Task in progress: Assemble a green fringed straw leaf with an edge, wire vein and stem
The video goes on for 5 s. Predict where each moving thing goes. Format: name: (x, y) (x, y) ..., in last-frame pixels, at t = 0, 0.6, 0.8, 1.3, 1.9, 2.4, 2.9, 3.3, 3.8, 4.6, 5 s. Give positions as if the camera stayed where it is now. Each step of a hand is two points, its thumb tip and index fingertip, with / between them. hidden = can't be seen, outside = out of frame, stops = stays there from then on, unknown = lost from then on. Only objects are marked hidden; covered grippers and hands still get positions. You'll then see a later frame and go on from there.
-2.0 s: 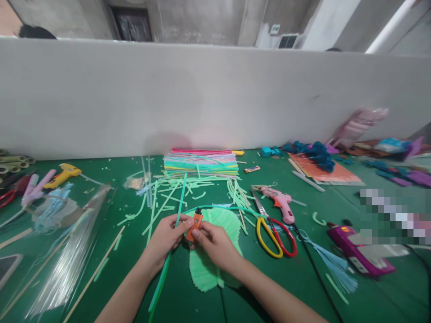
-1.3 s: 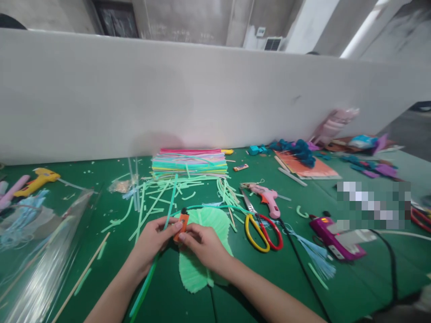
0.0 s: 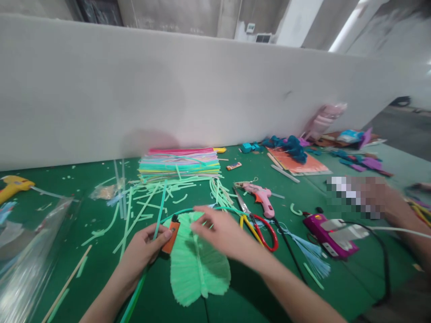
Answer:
orange lighter: (171, 235) (172, 237) (171, 238) (159, 231) (159, 228) (172, 241) (171, 240) (171, 247) (176, 246) (179, 235) (178, 233)
white tassel with loop: (240, 185) (241, 183) (240, 176) (210, 202) (190, 236) (186, 231) (186, 232) (185, 237) (186, 233) (190, 246) (192, 244)
teal pipe cleaner: (154, 240) (155, 240) (156, 239) (146, 240) (150, 247) (162, 249) (162, 246) (162, 250) (163, 249) (156, 254) (154, 252)
left hand: (173, 230)/(169, 239) (174, 233)/(170, 240) (173, 231)/(170, 239) (160, 226)/(163, 220) (160, 223)/(164, 224) (173, 235)/(179, 228) (171, 234)/(176, 237) (172, 241)/(178, 240) (177, 243)/(178, 243) (179, 240)/(177, 238) (177, 237)/(175, 235)
right hand: (193, 225)/(191, 211) (251, 181)/(249, 180) (249, 171)/(247, 172) (213, 181)/(212, 187) (185, 224)/(189, 212) (183, 227)/(188, 215) (189, 216)/(191, 214) (187, 223)/(188, 219) (188, 220)/(191, 217) (190, 225)/(189, 220) (189, 224)/(186, 220)

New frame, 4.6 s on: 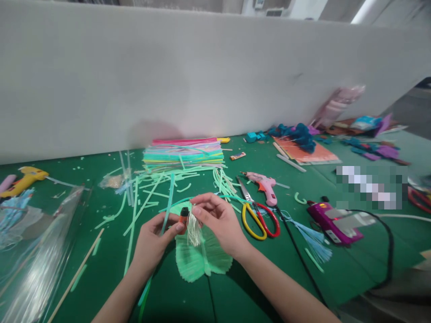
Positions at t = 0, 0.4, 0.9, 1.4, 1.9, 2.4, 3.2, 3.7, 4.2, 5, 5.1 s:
orange lighter: (184, 219) (183, 217) (183, 215) (186, 217) (186, 216) (188, 218) (199, 203) (203, 196) (202, 194) stops
white tassel with loop: (194, 229) (196, 227) (195, 228) (195, 232) (190, 230) (189, 228) (204, 213) (204, 208) (201, 206) stops
teal pipe cleaner: (162, 235) (160, 234) (160, 233) (162, 234) (165, 232) (174, 228) (173, 220) (172, 223) (167, 226) stops
left hand: (184, 223)/(182, 222) (182, 221)/(180, 219) (181, 220)/(179, 219) (182, 222)/(180, 221) (181, 220)/(180, 211) (186, 217)/(187, 213) (178, 213)/(183, 212) (178, 220)/(179, 222) (172, 225)/(173, 225) (173, 225)/(173, 229) (174, 225)/(173, 229)
right hand: (193, 208)/(192, 205) (192, 208)/(189, 205) (189, 208)/(191, 210) (191, 212)/(185, 210) (190, 210)/(179, 216) (194, 211)/(179, 215) (205, 195)/(196, 210) (206, 192)/(205, 203) (204, 193)/(207, 202) (205, 190)/(207, 200) (206, 189)/(207, 200)

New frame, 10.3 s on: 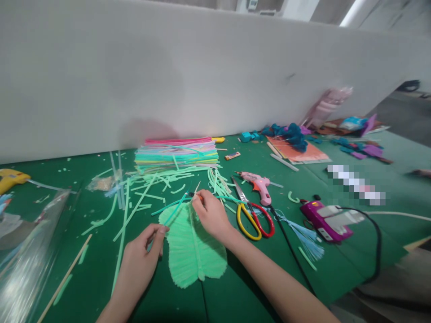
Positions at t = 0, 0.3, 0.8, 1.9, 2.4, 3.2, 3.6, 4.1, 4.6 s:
orange lighter: (193, 197) (191, 198) (192, 198) (209, 186) (211, 195) stops
white tassel with loop: (193, 207) (191, 208) (192, 208) (185, 206) (171, 212) (200, 194) stops
teal pipe cleaner: (160, 232) (160, 233) (160, 233) (156, 230) (115, 210) (126, 211) stops
left hand: (165, 229)/(166, 229) (164, 228)/(166, 228) (165, 229)/(166, 228) (162, 227)/(164, 228) (113, 215)/(118, 208) (139, 212)/(145, 207) (140, 212)/(150, 206) (137, 211)/(144, 204) (135, 209)/(141, 202)
right hand: (195, 197)/(194, 203) (194, 198)/(192, 203) (195, 196)/(194, 201) (205, 188)/(207, 183) (179, 215)/(180, 203) (207, 192)/(208, 195) (205, 194)/(206, 197) (261, 183)/(271, 211) unknown

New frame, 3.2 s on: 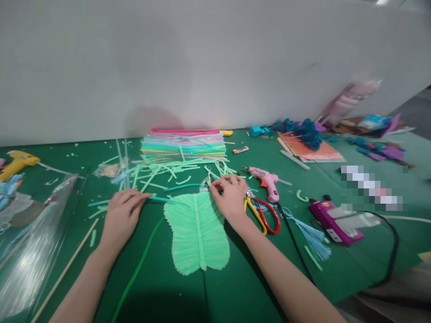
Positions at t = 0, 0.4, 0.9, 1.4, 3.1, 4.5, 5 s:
white tassel with loop: (205, 187) (204, 186) (206, 185) (206, 185) (206, 185) (206, 185) (197, 190)
teal pipe cleaner: (131, 198) (131, 197) (128, 197) (129, 198) (110, 229) stops
dark green pipe cleaner: (140, 262) (140, 262) (140, 262) (140, 262) (140, 262) (152, 207) (132, 207)
left hand: (144, 200)/(150, 196) (145, 200)/(155, 195) (142, 199)/(149, 192) (140, 197)/(146, 190) (126, 199)/(123, 193) (149, 207)/(147, 212) (141, 204)/(140, 195)
right hand: (213, 185)/(213, 187) (211, 186)/(211, 189) (276, 177)/(285, 206) unknown

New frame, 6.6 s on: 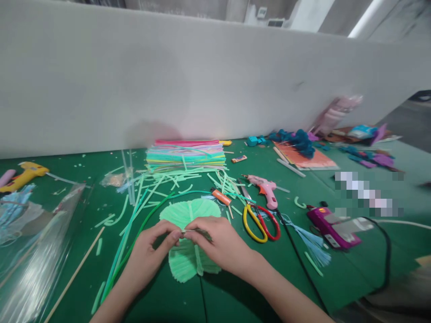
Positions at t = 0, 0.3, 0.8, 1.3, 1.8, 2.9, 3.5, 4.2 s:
left hand: (180, 231)/(181, 243) (174, 224)/(176, 235) (185, 232)/(187, 230) (172, 229)/(178, 222) (170, 231)/(179, 225) (169, 228)/(177, 223) (181, 231)/(186, 231) (181, 226)/(183, 226)
right hand: (187, 233)/(184, 238) (187, 231)/(184, 235) (185, 232)/(190, 226) (198, 218)/(195, 207) (187, 229)/(186, 230) (188, 228)/(187, 233) (184, 235)/(187, 218) (206, 205)/(207, 207)

